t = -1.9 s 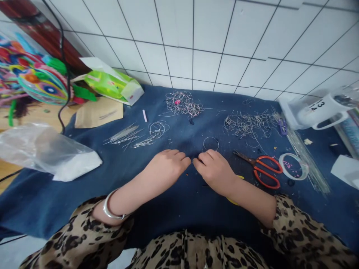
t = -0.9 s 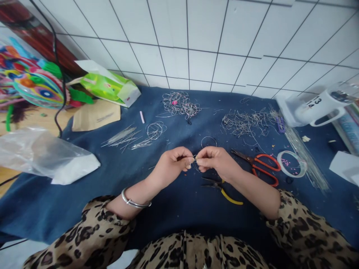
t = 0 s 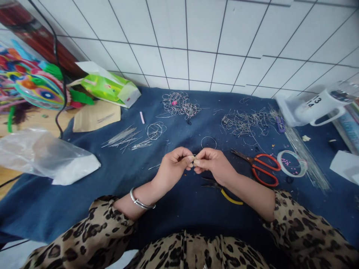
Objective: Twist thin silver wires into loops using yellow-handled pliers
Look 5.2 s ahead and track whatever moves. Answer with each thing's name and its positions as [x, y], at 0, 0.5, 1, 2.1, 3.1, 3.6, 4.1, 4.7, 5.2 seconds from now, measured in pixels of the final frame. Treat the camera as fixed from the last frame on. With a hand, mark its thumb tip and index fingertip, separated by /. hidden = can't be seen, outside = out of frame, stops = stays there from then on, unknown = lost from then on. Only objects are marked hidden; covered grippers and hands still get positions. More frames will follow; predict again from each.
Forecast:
thin silver wire: hidden hidden [170, 159] [160, 159] [183, 164] [187, 168] [188, 162] [192, 154] [193, 153]
left hand: [194, 157]/[193, 160] [186, 158]/[188, 160] [164, 161]/[162, 164] [151, 160]/[156, 160] [177, 167]/[176, 170] [185, 171]/[187, 174] [177, 161]/[184, 167] [187, 158]/[189, 159] [194, 160]/[191, 160]
right hand: [195, 161]/[197, 161] [200, 162]/[199, 163] [200, 160]/[197, 161] [199, 161]/[196, 163] [195, 168]/[188, 164] [195, 171]/[192, 170] [200, 164]/[198, 165] [200, 159]/[197, 161] [198, 158]/[197, 159]

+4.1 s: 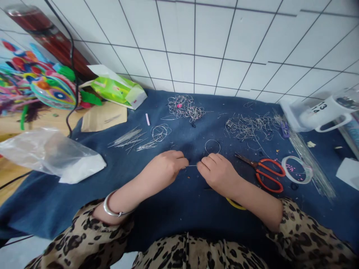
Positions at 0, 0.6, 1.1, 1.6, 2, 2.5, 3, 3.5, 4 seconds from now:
thin silver wire: [192, 165] [197, 157] [198, 156] [198, 156] [198, 156] [201, 164] hidden hidden hidden
thin silver wire: hidden hidden hidden hidden hidden hidden hidden [173, 156] [191, 169]
left hand: [182, 164]/[188, 170] [192, 161]/[193, 162] [199, 163]/[196, 164] [199, 163]/[196, 164] [199, 162]/[196, 165] [182, 159]/[182, 159] unknown
right hand: [204, 167]/[202, 169] [205, 162]/[202, 164] [202, 162]/[202, 163] [202, 163]/[202, 164] [201, 164]/[202, 166] [207, 165]/[206, 168] [204, 165]/[203, 168] [204, 162]/[200, 162] [202, 170]/[194, 165]

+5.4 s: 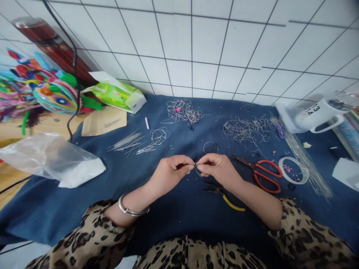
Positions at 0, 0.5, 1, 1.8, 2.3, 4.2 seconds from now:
left hand: [192, 166]/[195, 168] [195, 166]/[194, 167] [195, 166]/[194, 168] [193, 166]/[195, 167] [159, 169]/[155, 172] unknown

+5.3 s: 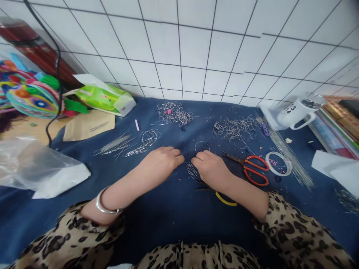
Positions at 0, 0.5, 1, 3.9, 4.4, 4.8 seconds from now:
thin silver wire: [187, 161] [189, 161] [191, 151] hidden hidden hidden
bunch of straight silver wires: hidden hidden hidden [120, 138] [116, 135] [163, 151]
left hand: [178, 162]/[178, 166] [178, 160]/[179, 163] [187, 156]/[186, 159] [118, 144]/[117, 145] [110, 140]/[109, 141] [151, 156]/[152, 158]
right hand: [199, 163]/[196, 166] [198, 161]/[195, 163] [197, 156]/[197, 156] [194, 164]/[193, 168] stops

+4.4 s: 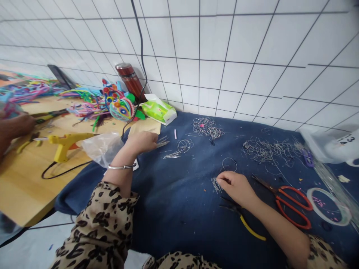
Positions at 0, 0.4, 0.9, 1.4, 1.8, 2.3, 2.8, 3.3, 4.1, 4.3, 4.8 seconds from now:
bunch of straight silver wires: [162, 140] [196, 161] [202, 171] [198, 171] stops
thin silver wire: hidden hidden hidden hidden [213, 177] [213, 178] [216, 179] [216, 177] [219, 172] stops
left hand: [156, 144]/[155, 145] [185, 163]/[186, 166] [194, 168]/[194, 172] [190, 166]/[191, 169] [203, 175]/[207, 178] [208, 181]/[206, 184] [210, 183]/[209, 186] [211, 174]/[215, 178] [219, 176]/[217, 176] stops
right hand: [221, 179]/[218, 183] [221, 180]/[218, 183] [221, 179]/[218, 183] [221, 179]/[219, 183] [224, 178]/[217, 175] [221, 184]/[218, 185] [225, 184]/[221, 187] [222, 179]/[218, 180] [222, 175]/[221, 175] stops

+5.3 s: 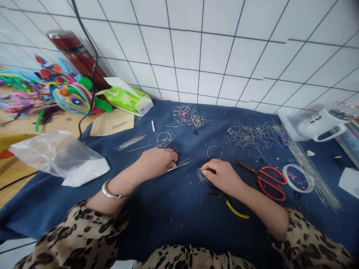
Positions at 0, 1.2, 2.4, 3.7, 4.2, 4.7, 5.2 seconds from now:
left hand: [176, 163]/[173, 165] [187, 164]/[192, 166] [189, 166]/[187, 166] [195, 168]/[194, 170] [194, 164]/[196, 166] [195, 162]/[200, 165] [197, 165]/[197, 166]
right hand: [206, 171]/[202, 174] [208, 165]/[202, 162] [204, 166]/[198, 164] [207, 167]/[206, 173] [208, 164]/[206, 167] [205, 165]/[202, 164] [205, 165]/[203, 163]

